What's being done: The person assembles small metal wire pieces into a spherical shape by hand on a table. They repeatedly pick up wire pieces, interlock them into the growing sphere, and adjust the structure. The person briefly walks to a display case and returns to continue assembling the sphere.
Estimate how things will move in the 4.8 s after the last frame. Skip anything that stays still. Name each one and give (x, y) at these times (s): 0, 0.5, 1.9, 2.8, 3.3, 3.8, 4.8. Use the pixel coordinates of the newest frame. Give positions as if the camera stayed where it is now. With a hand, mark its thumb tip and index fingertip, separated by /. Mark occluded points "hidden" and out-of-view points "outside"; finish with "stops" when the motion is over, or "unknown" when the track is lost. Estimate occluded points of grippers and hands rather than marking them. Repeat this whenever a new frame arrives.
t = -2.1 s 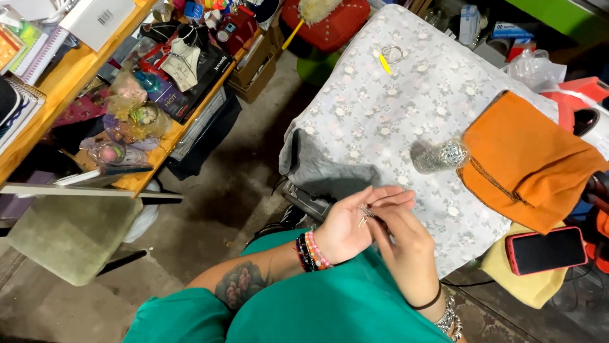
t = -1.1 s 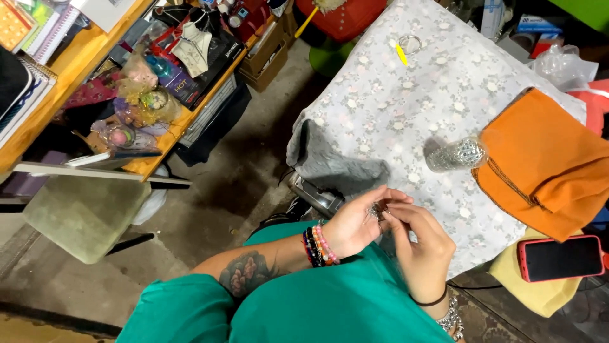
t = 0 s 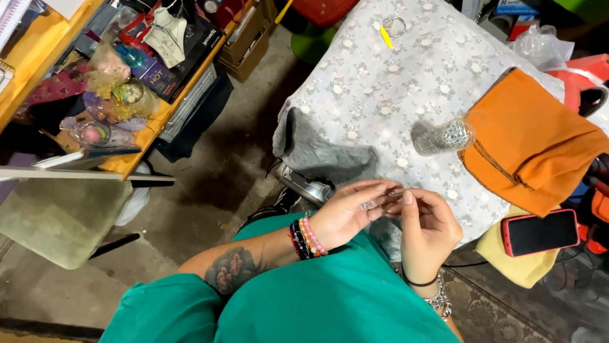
bunch of small metal pins: (367, 205) (362, 204) (357, 196) (359, 191) stops
left hand: (383, 187)/(395, 185) (379, 182)/(394, 186) (358, 170)/(387, 178) (361, 164)/(392, 164) (367, 168)/(400, 172) (369, 167)/(400, 172) (354, 158)/(393, 172)
right hand: (408, 193)/(406, 193) (469, 144)/(472, 145) (463, 128)/(457, 131) (410, 185)/(410, 182) (367, 202)/(369, 200) (419, 183)/(434, 173) (422, 153)/(464, 130)

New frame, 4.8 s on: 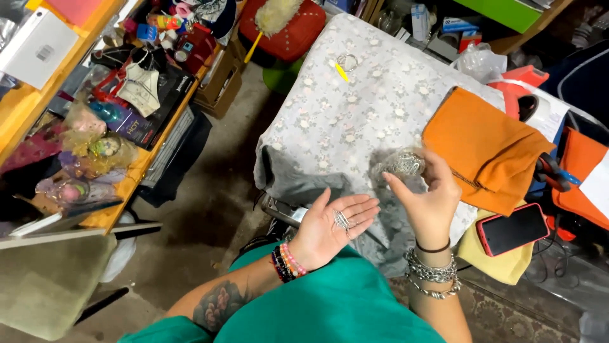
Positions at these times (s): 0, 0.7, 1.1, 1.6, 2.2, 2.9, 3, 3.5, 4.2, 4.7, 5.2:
bunch of small metal pins: (341, 220) (340, 221) (339, 218) (342, 226) (355, 225) (361, 224) (362, 223) (358, 227) (355, 223) stops
left hand: (329, 187)/(368, 196) (327, 190)/(353, 199) (326, 189)/(355, 194) (343, 203)/(360, 195) (342, 190)/(381, 199) (346, 185)/(392, 194) (348, 184)/(393, 195) (344, 186)/(391, 197) (339, 183)/(383, 189) (339, 180)/(385, 188) (343, 182)/(387, 195)
right hand: (389, 176)/(422, 151) (394, 172)/(421, 160) (388, 175)/(417, 165) (390, 173)/(418, 159) (445, 211)/(449, 214) (376, 223)/(377, 225) (385, 218)/(388, 218) (437, 155)/(435, 154) (369, 223)/(371, 220) (390, 206)/(392, 203) (454, 182)/(453, 182)

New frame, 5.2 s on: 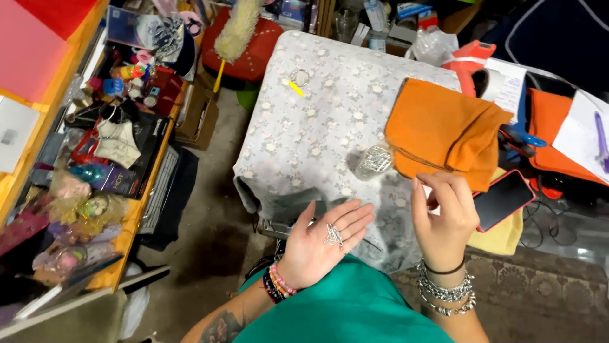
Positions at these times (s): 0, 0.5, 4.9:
bunch of small metal pins: (333, 235) (351, 239) hidden
smartphone in red case: (502, 198) (500, 198) (530, 201)
left hand: (315, 200)/(361, 202) (348, 211)/(366, 224) unknown
right hand: (419, 178)/(418, 178) (478, 219)/(506, 211) unknown

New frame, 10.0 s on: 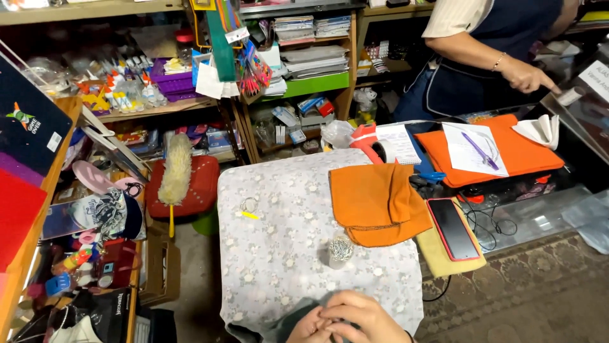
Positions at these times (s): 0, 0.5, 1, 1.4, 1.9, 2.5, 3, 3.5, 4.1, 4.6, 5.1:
bunch of small metal pins: hidden hidden hidden outside outside outside (340, 324) (353, 324) (343, 320) (335, 317) (344, 316)
left hand: (332, 323)/(337, 319) (323, 329)/(339, 332) (314, 327)/(319, 329) (313, 334)/(327, 325) (322, 328)/(344, 329) (318, 317)/(342, 315) (303, 303)/(339, 283) (332, 302)/(360, 284) (339, 300)/(343, 309) (324, 296)/(325, 289) (331, 301)/(339, 289)
right hand: (329, 322)/(319, 320) (320, 342)/(322, 338) (349, 268)/(353, 267) (347, 258)/(348, 255) (341, 265)/(339, 252) (344, 265)/(346, 257) (351, 335)/(346, 318) (357, 320)/(360, 323) (374, 256)/(366, 251) (345, 317)/(347, 305) (346, 322)/(341, 306)

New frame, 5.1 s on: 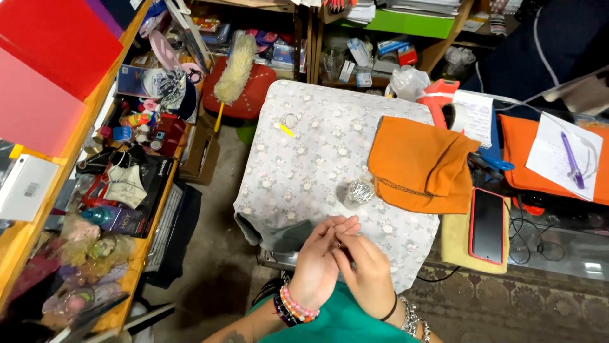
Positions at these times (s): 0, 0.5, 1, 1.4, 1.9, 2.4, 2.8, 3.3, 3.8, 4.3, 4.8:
clear jar of metal pins: (359, 193) (359, 193) (359, 193) (354, 192) (358, 190) (357, 193) (366, 217) (339, 257) (287, 262) (270, 257) (274, 259)
black calculator: hidden hidden hidden hidden hidden hidden hidden outside outside (512, 32) (510, 41)
left hand: (331, 227)/(343, 221) (325, 226)/(347, 224) (324, 204)/(329, 197) (358, 207)/(343, 172) (330, 193)/(332, 179) (336, 191)/(338, 193) (281, 222)/(278, 241) (344, 277)/(335, 230) (303, 274)/(291, 249) (290, 268)/(264, 238) (292, 267)/(265, 238)
right hand: (337, 249)/(338, 235) (327, 256)/(332, 246) (371, 191)/(371, 193) (367, 191)/(369, 186) (360, 206)/(384, 173) (347, 206)/(367, 170) (361, 227)/(379, 195) (337, 267)/(337, 248) (532, 91)/(561, 57) (503, 66)/(521, 26) (482, 69)/(519, 42)

